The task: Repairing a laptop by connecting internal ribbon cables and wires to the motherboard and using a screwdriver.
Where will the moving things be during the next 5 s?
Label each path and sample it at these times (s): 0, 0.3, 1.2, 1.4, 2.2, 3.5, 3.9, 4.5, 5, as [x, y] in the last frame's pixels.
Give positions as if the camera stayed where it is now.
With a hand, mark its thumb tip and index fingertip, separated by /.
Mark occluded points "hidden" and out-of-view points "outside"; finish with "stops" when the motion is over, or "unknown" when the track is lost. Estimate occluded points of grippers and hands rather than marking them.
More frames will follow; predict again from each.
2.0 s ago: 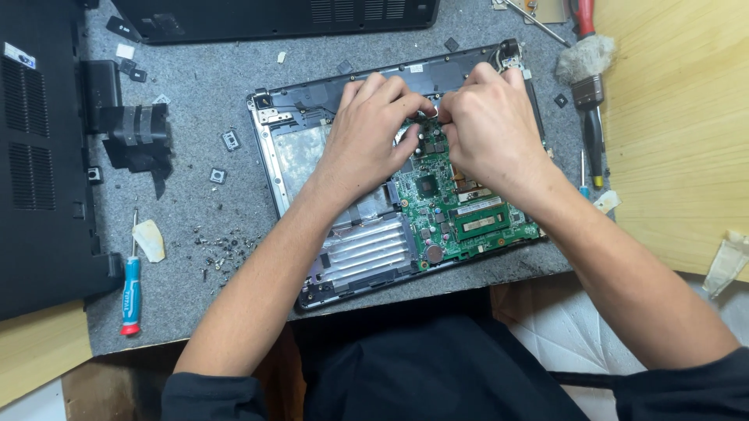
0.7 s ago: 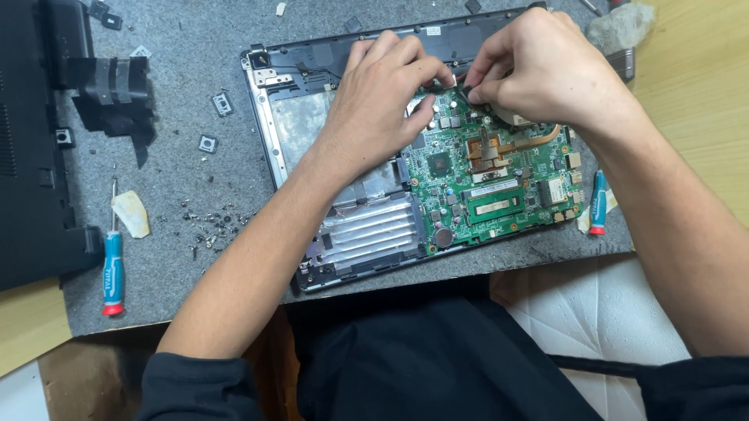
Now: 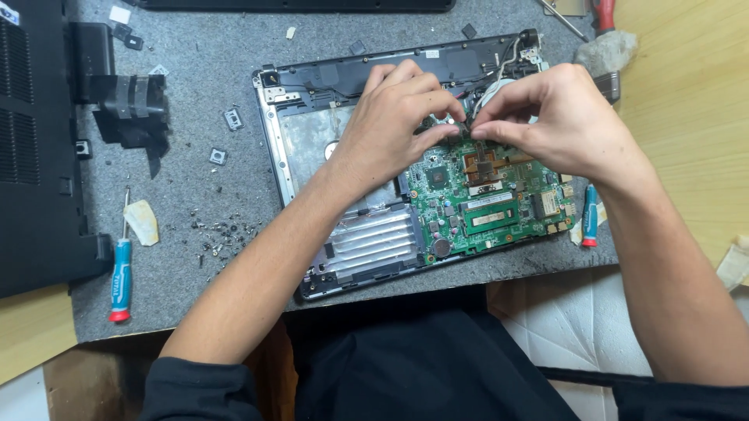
grey display cable with black taped connector: [466, 125] [466, 129] [458, 107] [454, 106] [456, 107] [455, 107] [455, 104] [441, 96] [447, 95]
left hand: [461, 141]/[458, 122] [460, 138]/[459, 115] [446, 103]/[447, 101] [442, 102]/[446, 101] [432, 101]/[445, 96] [426, 103]/[443, 97] [430, 104]/[442, 97] stops
right hand: [473, 134]/[475, 132] [470, 146]/[480, 132] [466, 116]/[458, 101] [469, 109]/[459, 106] [474, 105]/[462, 102] [475, 106]/[462, 105] [480, 102]/[462, 106] [477, 115]/[458, 99] [469, 107]/[464, 112]

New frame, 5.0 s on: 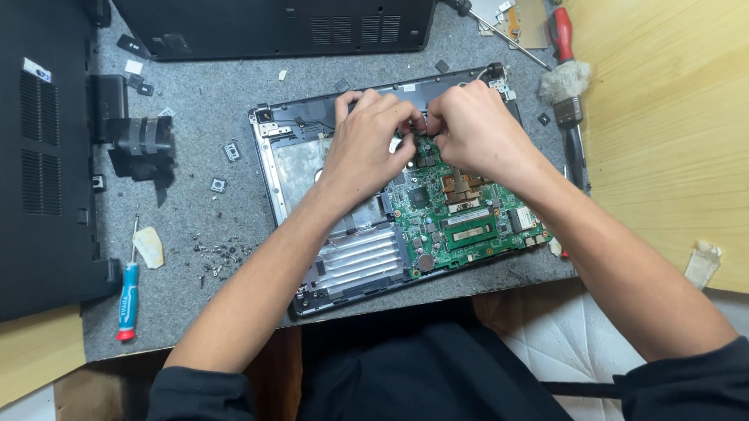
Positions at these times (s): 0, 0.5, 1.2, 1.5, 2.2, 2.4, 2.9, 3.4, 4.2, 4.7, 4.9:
grey display cable with black taped connector: [424, 126] [425, 134] [430, 135] [424, 136] [429, 144] [434, 144] [434, 143] [438, 140] [430, 148] [443, 140] [437, 143]
left hand: [409, 139]/[417, 133] [409, 144]/[416, 138] [407, 143]/[419, 136] [407, 144]/[417, 136] [421, 143]/[420, 144] [420, 145]/[419, 145] [418, 143]/[417, 143] [425, 146]/[423, 145] [416, 148]/[414, 126] [419, 138]/[424, 136] [413, 145]/[422, 134]
right hand: [445, 136]/[440, 141] [448, 138]/[435, 135] [449, 143]/[440, 136] [441, 143]/[436, 137] [444, 152]/[436, 139] [446, 155]/[448, 138] [447, 153]/[444, 153] [447, 153]/[448, 159] [446, 151]/[440, 151] [464, 148]/[456, 145] [513, 145]/[504, 139]

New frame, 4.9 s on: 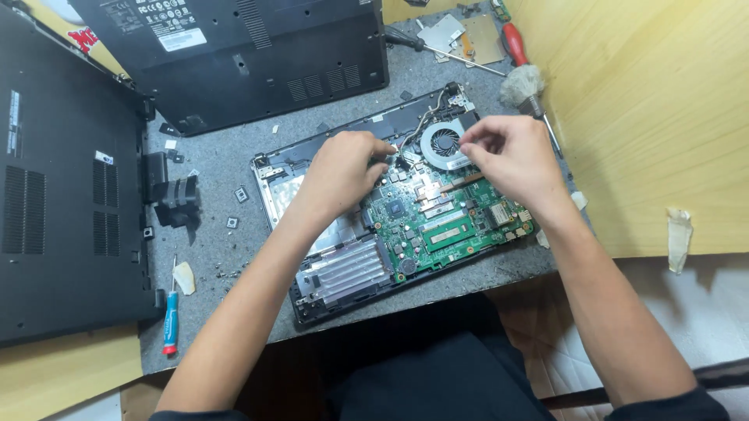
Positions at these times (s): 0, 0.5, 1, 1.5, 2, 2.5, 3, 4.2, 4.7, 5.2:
left hand: [382, 165]/[390, 155] [404, 161]/[400, 163] [392, 159]/[397, 154] [388, 158]/[399, 138] [392, 164]/[396, 151] [414, 171]/[413, 163] [420, 171]/[416, 165] [427, 171]/[422, 168] [425, 172]/[420, 167] [401, 161]/[396, 143]
right hand: [468, 150]/[459, 146] [419, 172]/[412, 169] [419, 150]/[413, 148] [427, 167]/[421, 168] [428, 170]/[439, 165] [425, 164]/[436, 167] [432, 164]/[446, 163] [432, 166]/[433, 165] stops

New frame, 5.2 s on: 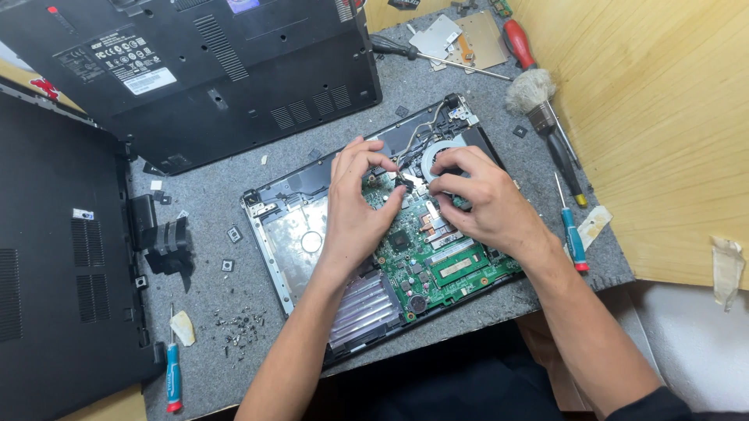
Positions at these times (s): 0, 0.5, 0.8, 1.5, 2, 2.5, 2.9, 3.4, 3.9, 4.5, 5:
left hand: [402, 191]/[394, 173] [377, 173]/[373, 166] [368, 169]/[363, 159] [365, 170]/[360, 153] [373, 173]/[365, 152] [377, 174]/[364, 151] [375, 174]/[362, 151] [370, 174]/[364, 152] [375, 176]/[367, 153] [410, 209]/[410, 204] [409, 209]/[410, 201]

